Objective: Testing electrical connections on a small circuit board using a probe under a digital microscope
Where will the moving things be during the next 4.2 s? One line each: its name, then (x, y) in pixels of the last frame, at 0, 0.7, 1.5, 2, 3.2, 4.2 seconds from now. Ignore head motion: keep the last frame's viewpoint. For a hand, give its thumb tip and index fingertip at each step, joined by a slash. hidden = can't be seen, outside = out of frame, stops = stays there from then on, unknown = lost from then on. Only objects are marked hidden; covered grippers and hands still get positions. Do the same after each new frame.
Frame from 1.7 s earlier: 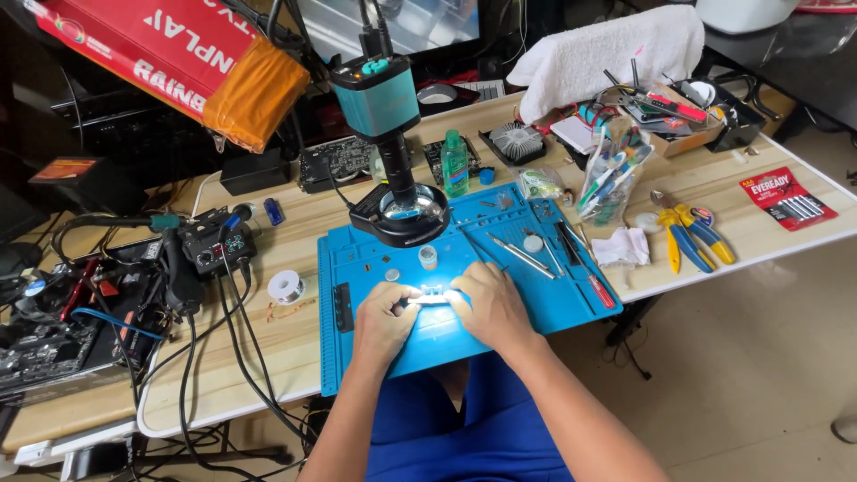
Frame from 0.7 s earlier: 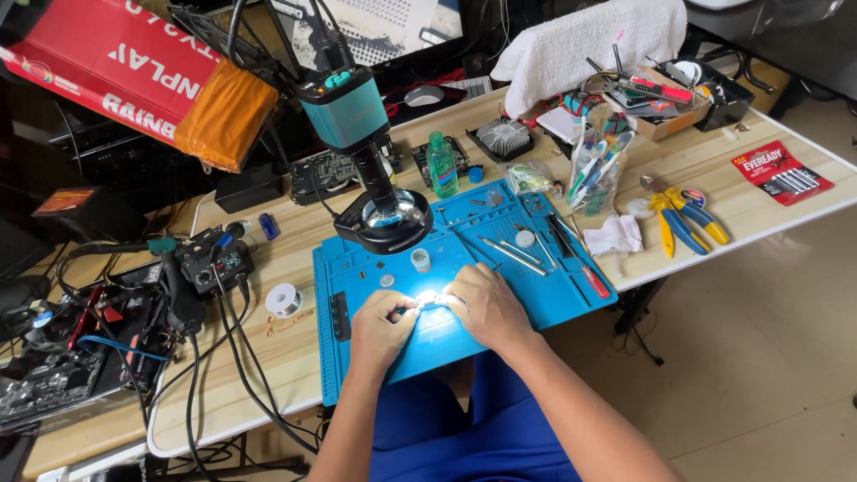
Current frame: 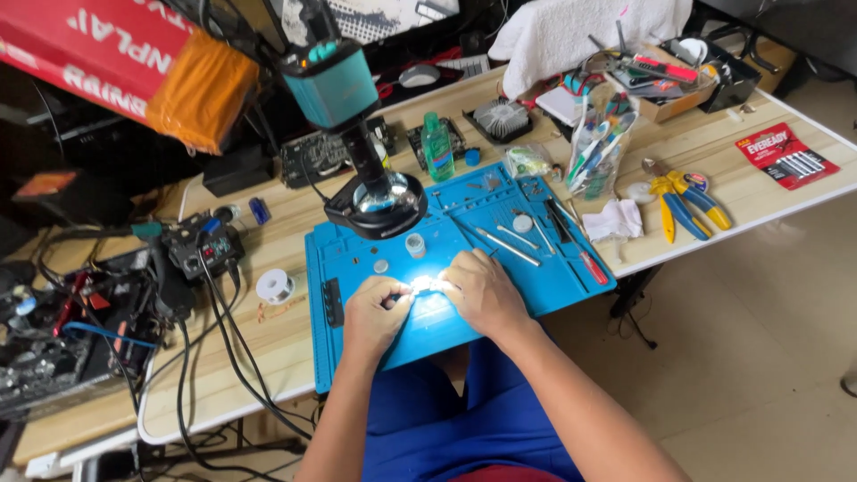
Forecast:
silver craft knife: (508, 246) (488, 237) (509, 241) (480, 287) (446, 299) (444, 301)
right hand: (447, 285)/(458, 294) (495, 237)/(492, 233) (516, 250)/(516, 233) (469, 286)/(466, 290) (437, 299)/(433, 291) (440, 300)/(429, 290)

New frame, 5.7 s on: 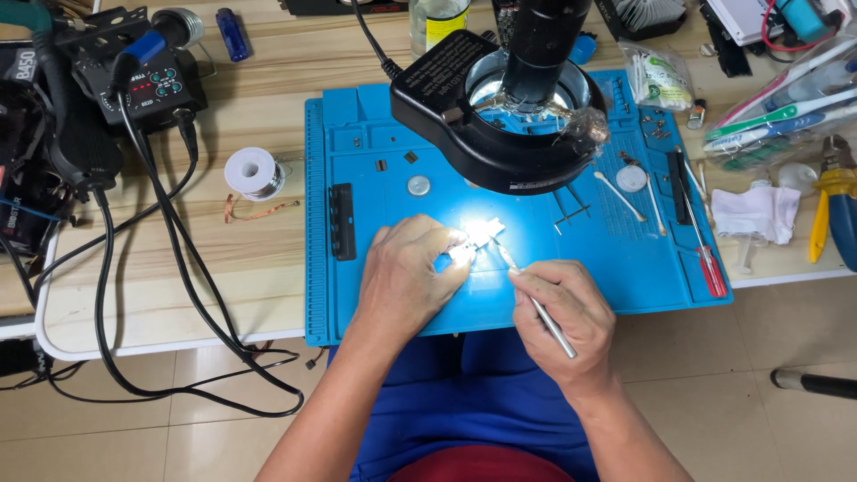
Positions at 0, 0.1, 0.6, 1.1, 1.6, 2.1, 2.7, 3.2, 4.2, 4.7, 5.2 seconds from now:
silver craft knife: (534, 301) (531, 300) (529, 305) (527, 308) (542, 312) (550, 320) (552, 321) (551, 320) (545, 312) stops
right hand: (525, 281)/(507, 277) (523, 281)/(506, 277) (519, 285)/(501, 281) (516, 289)/(499, 288) (524, 297)/(519, 283) (536, 305)/(531, 296) (537, 307)/(531, 297) (538, 306)/(531, 296) (534, 300)/(527, 288) (534, 300)/(524, 284) (532, 298)/(526, 273)

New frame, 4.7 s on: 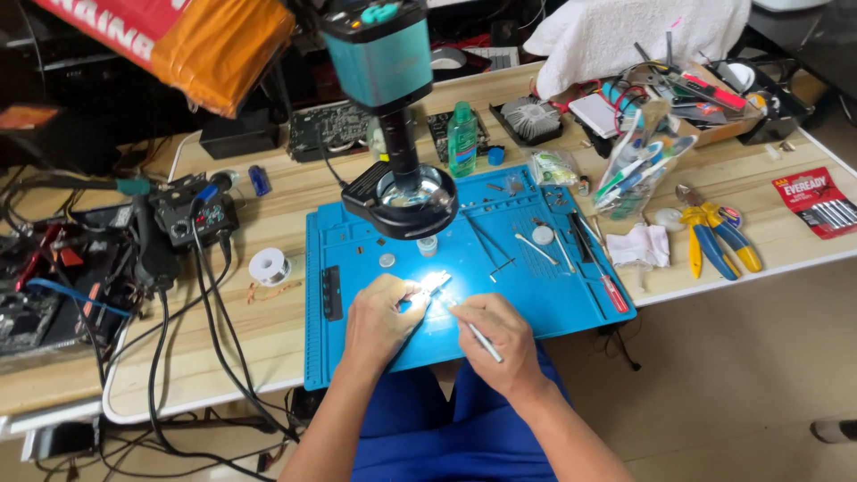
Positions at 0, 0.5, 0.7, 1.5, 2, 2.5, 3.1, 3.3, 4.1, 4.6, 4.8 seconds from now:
silver craft knife: (471, 328) (466, 323) (461, 325) (449, 329) (448, 328) (458, 317) stops
right hand: (462, 322)/(450, 309) (457, 318)/(449, 301) (451, 320)/(442, 306) (444, 327)/(430, 316) (442, 327)/(428, 317) (451, 317)/(440, 305) stops

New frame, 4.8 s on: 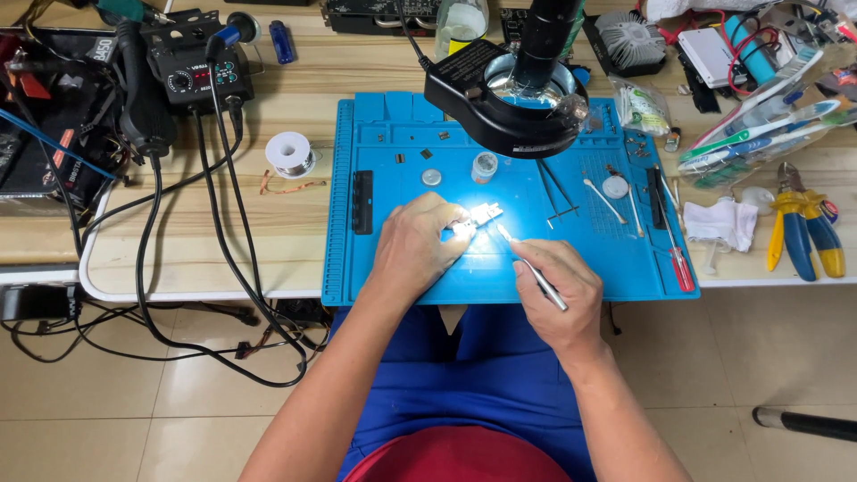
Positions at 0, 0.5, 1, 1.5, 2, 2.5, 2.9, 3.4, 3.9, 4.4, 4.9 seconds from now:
silver craft knife: (530, 266) (536, 272) (525, 267) (520, 268) (531, 266) (528, 268) (529, 269) (532, 268) (519, 276) (525, 277) (542, 281)
right hand: (520, 258)/(511, 246) (521, 261)/(517, 251) (512, 260)/(515, 253) (504, 264)/(511, 253) (518, 260)/(515, 252) (517, 259)/(511, 253) (516, 259)/(514, 252) (518, 259)/(515, 253) (513, 268)/(502, 263) (514, 271)/(508, 266) (535, 272)/(523, 268)

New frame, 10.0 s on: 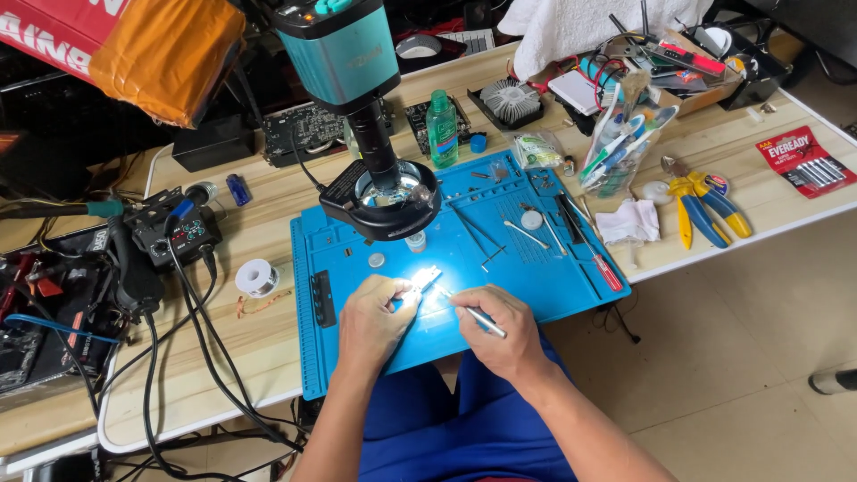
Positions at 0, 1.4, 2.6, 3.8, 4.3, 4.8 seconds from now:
silver craft knife: (471, 311) (472, 318) (478, 307) (466, 269) (459, 272) (459, 276)
right hand: (463, 302)/(454, 304) (461, 308)/(451, 308) (464, 300)/(457, 294) (454, 271)/(440, 253) (448, 278)/(437, 263) (448, 278)/(438, 266)

